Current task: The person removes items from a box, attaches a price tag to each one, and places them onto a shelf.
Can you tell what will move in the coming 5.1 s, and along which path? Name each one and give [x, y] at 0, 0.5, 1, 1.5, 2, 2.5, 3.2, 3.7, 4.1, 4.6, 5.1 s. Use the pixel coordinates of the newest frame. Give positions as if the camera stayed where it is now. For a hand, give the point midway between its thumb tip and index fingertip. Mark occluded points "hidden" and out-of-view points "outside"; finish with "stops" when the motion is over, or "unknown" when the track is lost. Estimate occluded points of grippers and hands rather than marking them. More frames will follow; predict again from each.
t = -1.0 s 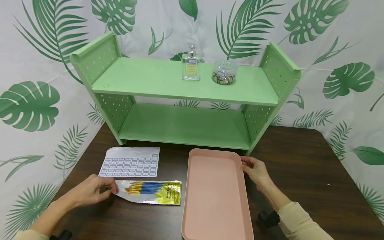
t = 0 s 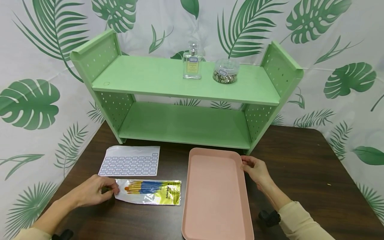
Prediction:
left hand: [117, 194] [118, 193] [123, 186] [108, 156] [111, 155] [112, 156] [112, 156] [113, 156] [112, 156] [112, 156] [110, 152]
right hand: [243, 161] [243, 161] [243, 161] [243, 161] [243, 162] [243, 161] [195, 145] [165, 155] [162, 156] [158, 156] [158, 155]

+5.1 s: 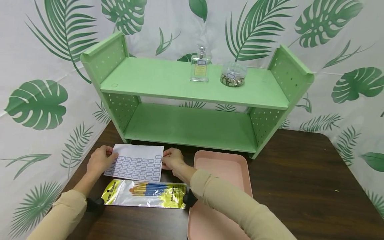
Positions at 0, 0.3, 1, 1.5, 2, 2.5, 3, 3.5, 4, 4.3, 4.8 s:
white sheet of price labels: [136, 162] [138, 160] [144, 158] [145, 158] [147, 157] [147, 159] [147, 160] [147, 162] [143, 163] stops
small blue-bordered price sticker: [158, 157] [160, 154] [170, 151] [172, 151] [175, 151] [174, 151] [174, 154] [174, 156] [177, 156] [177, 160] [177, 162]
left hand: [116, 153] [113, 149] [121, 145] [122, 145] [123, 144] [124, 145] [125, 146] [126, 147] [121, 149] stops
right hand: [163, 157] [166, 154] [172, 150] [174, 151] [175, 150] [175, 151] [175, 153] [176, 154] [181, 156] [181, 159] [180, 162]

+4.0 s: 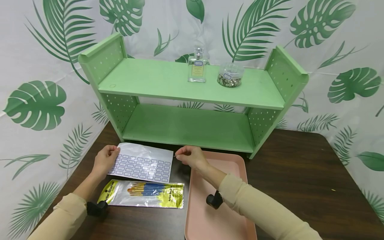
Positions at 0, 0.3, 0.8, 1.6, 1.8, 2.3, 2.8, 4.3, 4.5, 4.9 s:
small blue-bordered price sticker: [175, 156] [175, 160] [175, 162] [169, 167] [169, 170] [167, 176] [164, 185] [162, 188] stops
left hand: [120, 149] [121, 149] [122, 151] [167, 166] [169, 170] [165, 175] [162, 185] [160, 190] stops
right hand: [178, 156] [179, 159] [177, 162] [173, 167] [172, 169] [171, 176] [169, 185] [169, 189] [169, 187] [176, 176]

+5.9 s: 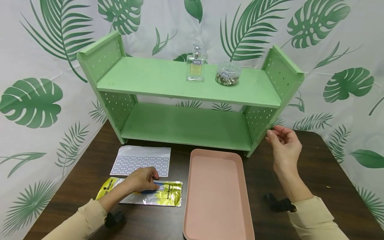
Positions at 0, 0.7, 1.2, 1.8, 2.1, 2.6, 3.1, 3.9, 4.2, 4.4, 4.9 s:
yellow and clear pack of paintbrushes: [140, 193] [140, 193] [141, 194] [141, 194] [141, 196] [140, 189] [139, 166] [148, 138] [150, 135] [152, 134] [155, 131]
small blue-bordered price sticker: [161, 187] [161, 188] [161, 188] [161, 188] [161, 190] [159, 184] [157, 160] [167, 134] [169, 132] [170, 129] [171, 127]
left hand: [159, 184] [159, 185] [159, 185] [160, 186] [160, 187] [158, 182] [157, 159] [167, 132] [169, 130] [171, 128] [172, 125]

